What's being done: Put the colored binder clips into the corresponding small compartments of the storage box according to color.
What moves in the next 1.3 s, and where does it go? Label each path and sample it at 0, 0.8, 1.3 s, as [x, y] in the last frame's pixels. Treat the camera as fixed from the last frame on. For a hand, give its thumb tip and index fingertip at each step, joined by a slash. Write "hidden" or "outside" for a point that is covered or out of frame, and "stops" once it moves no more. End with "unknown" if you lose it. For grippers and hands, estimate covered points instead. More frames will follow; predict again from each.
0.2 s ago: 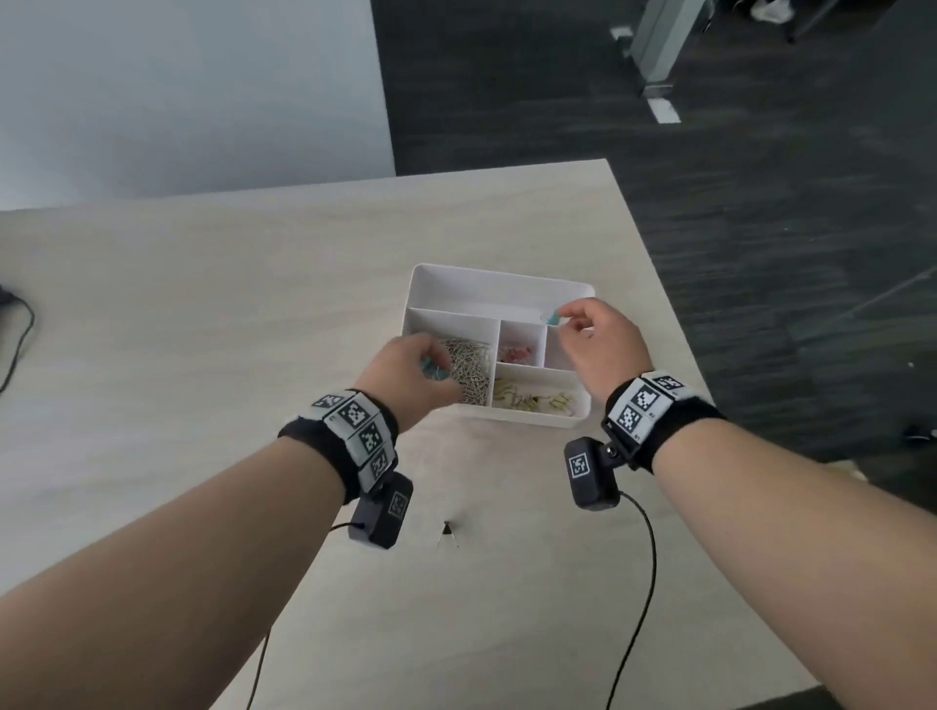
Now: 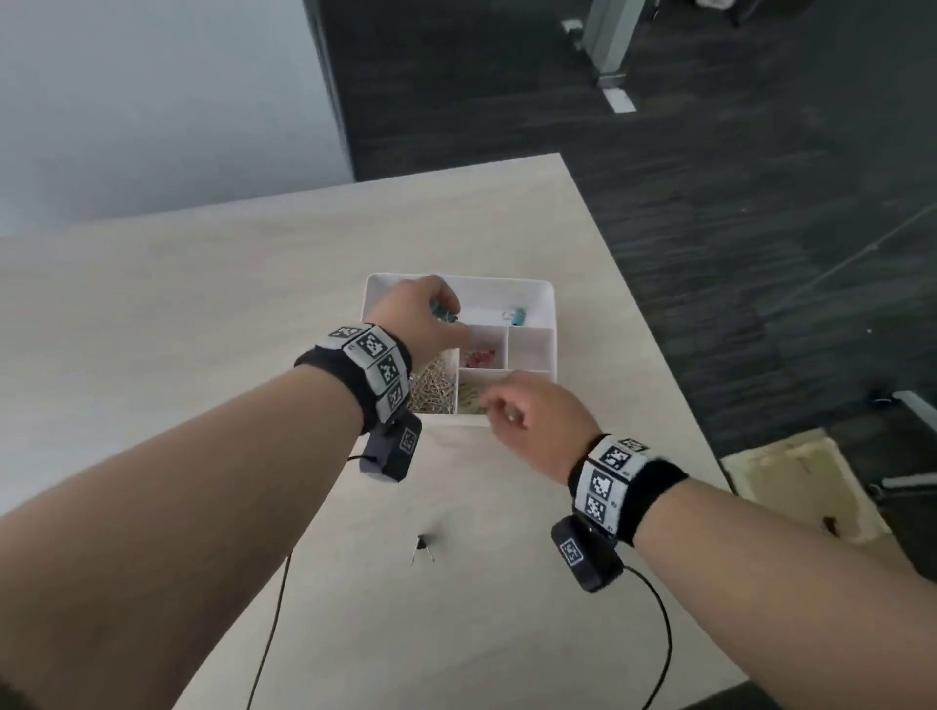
teal binder clip: [442, 312] [487, 319] [487, 319]
black binder clip: [422, 545] [459, 450] [531, 364]
left hand: [462, 326]/[455, 312] [449, 304]/[455, 286] [363, 396]/[373, 375]
right hand: [494, 409]/[480, 403] [461, 455]/[458, 453] [541, 372]/[550, 347]

